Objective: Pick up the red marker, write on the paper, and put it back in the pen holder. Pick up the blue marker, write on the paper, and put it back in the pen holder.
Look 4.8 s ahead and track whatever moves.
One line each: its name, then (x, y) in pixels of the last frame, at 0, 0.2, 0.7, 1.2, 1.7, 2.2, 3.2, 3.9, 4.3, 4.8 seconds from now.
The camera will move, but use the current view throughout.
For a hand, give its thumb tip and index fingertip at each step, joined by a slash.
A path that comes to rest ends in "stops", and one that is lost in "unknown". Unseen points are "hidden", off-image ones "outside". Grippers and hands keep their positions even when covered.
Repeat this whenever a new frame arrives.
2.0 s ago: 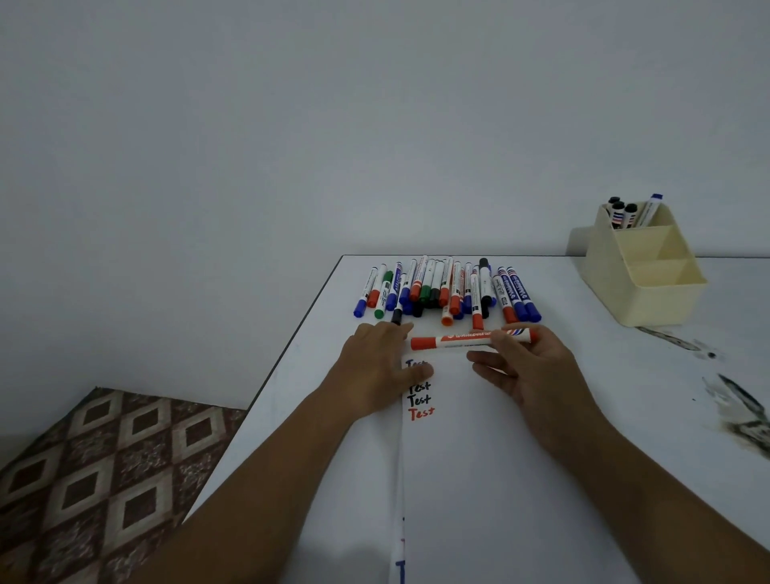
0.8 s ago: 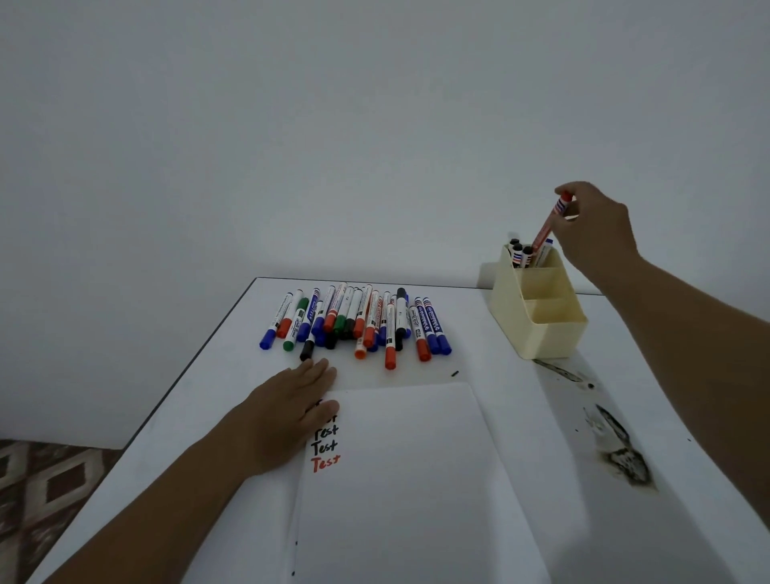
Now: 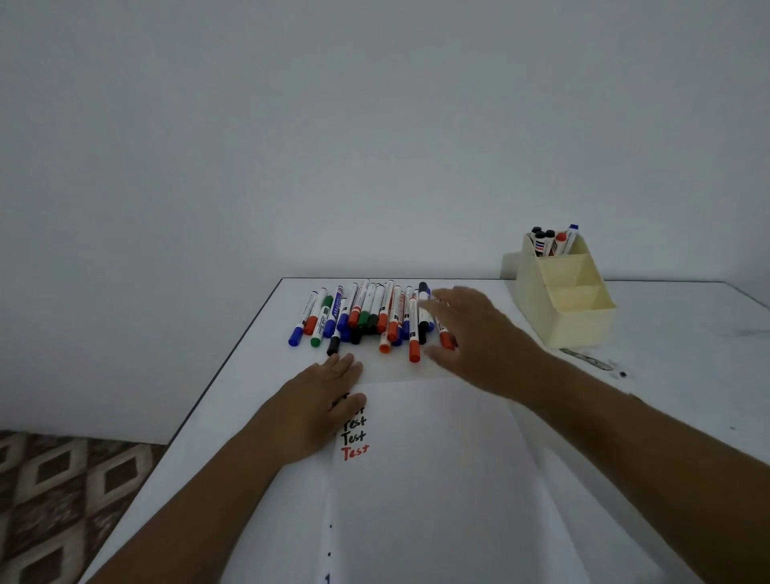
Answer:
blue marker: (303, 318) (303, 318) (304, 316) (296, 315) (381, 330) (410, 351) (445, 373) (442, 378) (399, 406) (394, 418)
blue marker cap: (296, 336) (296, 336) (294, 338) (269, 340) (337, 364) (326, 363) (310, 360) (306, 366) stops
left hand: (362, 394)/(360, 357) (361, 392)/(357, 358) (295, 342)/(298, 336) (267, 342)/(276, 348) (345, 363)/(355, 350) (370, 377)/(377, 368) (310, 365)/(317, 335) (338, 429)/(352, 392) stops
right hand: (424, 350)/(422, 297) (375, 452)/(385, 369) (371, 457)/(385, 379) (371, 462)/(385, 385) (382, 381)/(403, 334) (410, 347)/(403, 355) (457, 359)/(448, 364) (431, 364)/(436, 364) (368, 426)/(377, 413) (362, 440)/(368, 433)

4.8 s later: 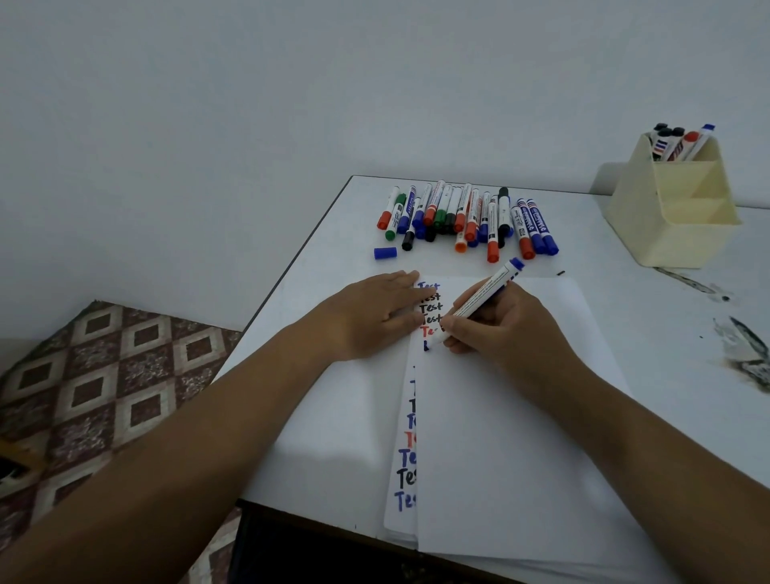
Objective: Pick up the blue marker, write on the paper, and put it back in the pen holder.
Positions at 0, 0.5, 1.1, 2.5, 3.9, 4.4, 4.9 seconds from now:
blue marker: (478, 302) (482, 297) (483, 303) (514, 280) (492, 270) (480, 275) (513, 265)
blue marker cap: (385, 253) (385, 253) (385, 253) (385, 253) (416, 266) (416, 266) (453, 269)
left hand: (419, 310)/(431, 281) (420, 312)/(431, 282) (419, 312)/(430, 282) (418, 320)/(431, 281) (403, 265)/(419, 257) (410, 265)/(423, 270) (449, 287)/(436, 256)
right hand: (445, 317)/(451, 312) (450, 311)/(459, 303) (449, 317)/(456, 311) (478, 293)/(486, 284) (487, 279)/(481, 265) (472, 285)/(470, 266) (536, 263)/(540, 253)

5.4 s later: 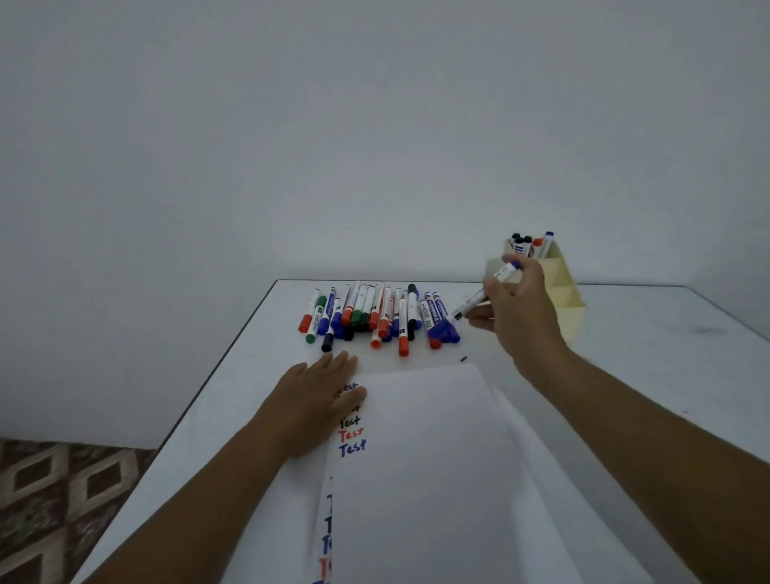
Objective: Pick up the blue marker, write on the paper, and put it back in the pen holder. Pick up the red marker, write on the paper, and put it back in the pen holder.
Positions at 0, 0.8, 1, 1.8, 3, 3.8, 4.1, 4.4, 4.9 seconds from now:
blue marker: (484, 293) (555, 216) (545, 235) (536, 247) stops
red marker with black lettering: (309, 311) (309, 311) (309, 311) (309, 311) (287, 303) (419, 377) (419, 378) (423, 370) (425, 363)
red marker cap: (304, 324) (304, 324) (304, 324) (304, 324) hidden hidden hidden hidden (297, 348)
left hand: (360, 389)/(354, 352) (362, 388)/(355, 353) (362, 386)/(355, 351) (357, 379)/(353, 356) (267, 320)/(272, 319) (396, 381)/(397, 375) (407, 386)/(400, 379) (389, 383)/(389, 352) (297, 353)/(305, 338)
right hand: (491, 279)/(500, 258) (566, 202)/(562, 183) (553, 227)/(543, 212) (396, 381)/(395, 326) (390, 409)/(383, 365) (416, 370)/(420, 373) (419, 369)/(424, 373) (429, 363)/(430, 366) (431, 368)/(432, 356)

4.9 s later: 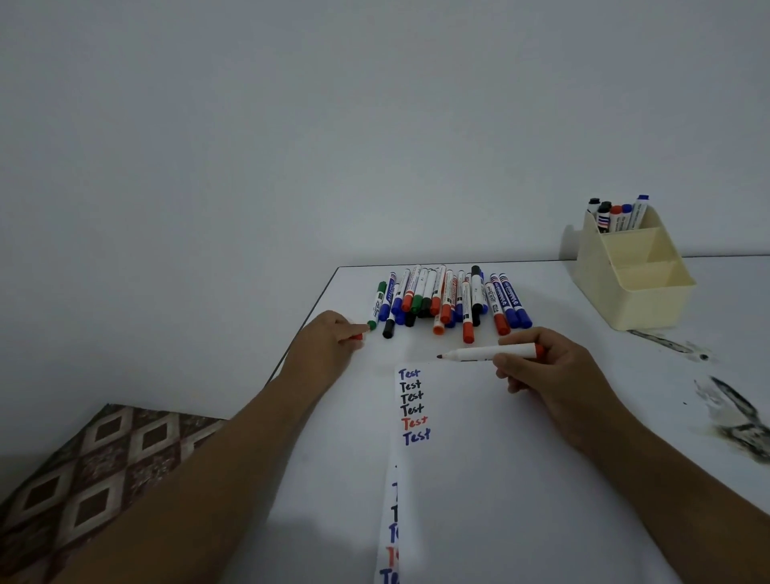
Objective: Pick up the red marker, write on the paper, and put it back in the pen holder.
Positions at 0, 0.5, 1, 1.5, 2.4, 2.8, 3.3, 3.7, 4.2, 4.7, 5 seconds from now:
red marker with black lettering: (491, 353) (490, 353) (509, 340) (448, 384) (436, 410) (440, 413) (440, 409) (443, 410) (446, 410) (453, 408) (466, 394)
left hand: (358, 341)/(365, 325) (374, 340)/(363, 321) (405, 397)/(417, 361) stops
right hand: (498, 358)/(499, 345) (500, 355)/(497, 344) (516, 331)/(514, 323) (430, 394)/(446, 374) (413, 421)/(435, 398) (420, 423)/(436, 405) (420, 418)/(435, 402) (422, 416)/(438, 402) (427, 415)/(443, 403) (431, 409)/(449, 397) (448, 393)/(461, 384)

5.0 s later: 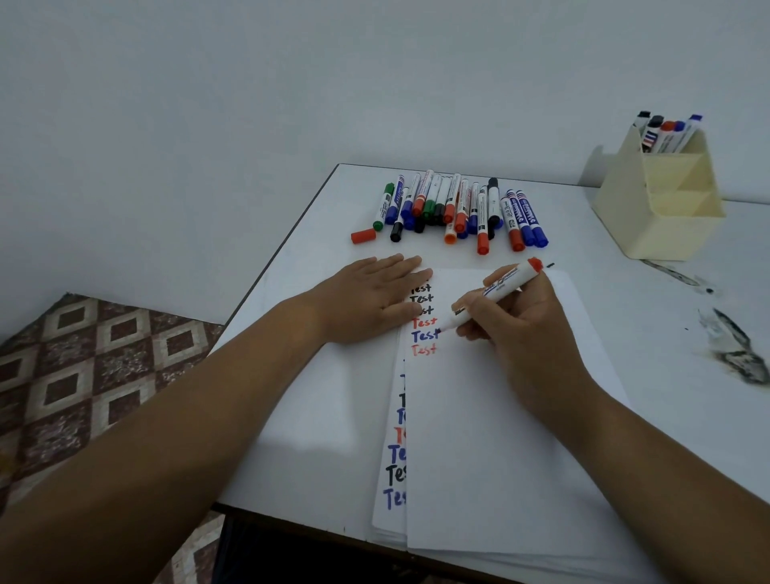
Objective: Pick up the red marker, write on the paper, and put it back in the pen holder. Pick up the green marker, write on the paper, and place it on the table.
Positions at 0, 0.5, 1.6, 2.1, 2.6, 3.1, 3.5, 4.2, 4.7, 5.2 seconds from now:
red marker with black lettering: (491, 295) (493, 274) (480, 275) (479, 280) (482, 279) (641, 162) (706, 170) (677, 177) (739, 206) (739, 206)
red marker cap: (363, 236) (365, 235) (418, 270) (422, 274) (426, 279) (592, 206) (675, 209) hidden hidden hidden
left hand: (415, 302)/(428, 265) (369, 236)/(361, 213) (408, 269)/(423, 266) (412, 266)/(423, 270) (447, 306)/(422, 244) (423, 310)/(429, 276) (432, 292)/(430, 255) (435, 290)/(426, 252) (432, 286)/(422, 250) (379, 216)/(388, 216)
right hand: (469, 294)/(482, 287) (508, 270)/(493, 253) (489, 276)/(483, 277) (483, 279)/(484, 284) (492, 280)/(490, 275) (640, 150)/(664, 112) (709, 160)/(720, 132) (656, 190)/(683, 152) (478, 322)/(484, 267) (476, 325)/(479, 274)

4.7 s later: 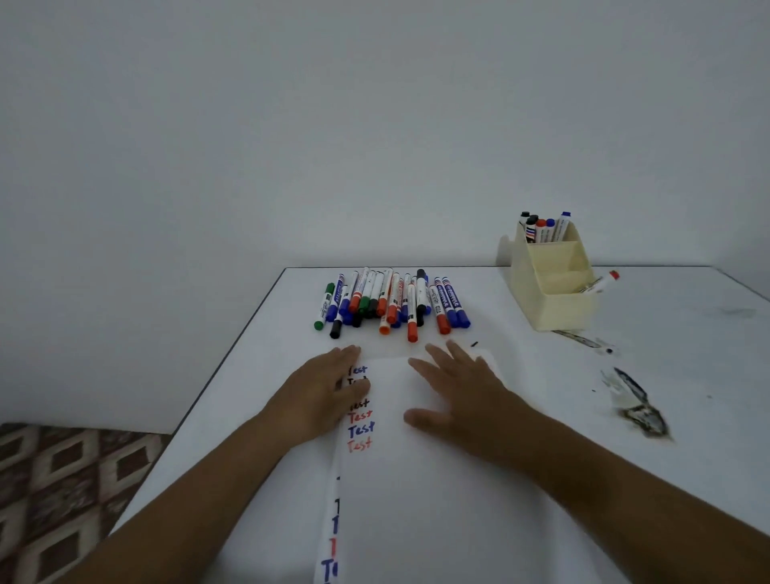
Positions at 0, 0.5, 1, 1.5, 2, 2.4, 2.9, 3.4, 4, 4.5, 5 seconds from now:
green marker: (325, 306) (324, 303) (303, 305) (322, 299) (412, 307) (428, 343) (423, 344) (420, 356) (416, 362) (392, 413) (388, 418)
green marker cap: hidden hidden (322, 295) (332, 334) (369, 327) (348, 328) (327, 330) (312, 331) (312, 340) stops
left hand: (366, 380)/(356, 346) (315, 318)/(325, 317) (284, 315)/(287, 310) (311, 267)/(303, 253) (380, 322)/(362, 271) (401, 357)/(408, 342) (398, 354)/(402, 344) (317, 336)/(318, 321) (354, 379)/(366, 350) (355, 393)/(367, 358) (354, 392)/(367, 359)
right hand: (407, 411)/(411, 355) (405, 415)/(408, 362) (408, 414)/(408, 363) (396, 377)/(397, 329) (391, 317)/(383, 313) (413, 340)/(410, 334) (412, 340)/(411, 343) (413, 344)/(413, 350) (384, 373)/(397, 363) (355, 436)/(369, 427) (352, 439)/(367, 434)

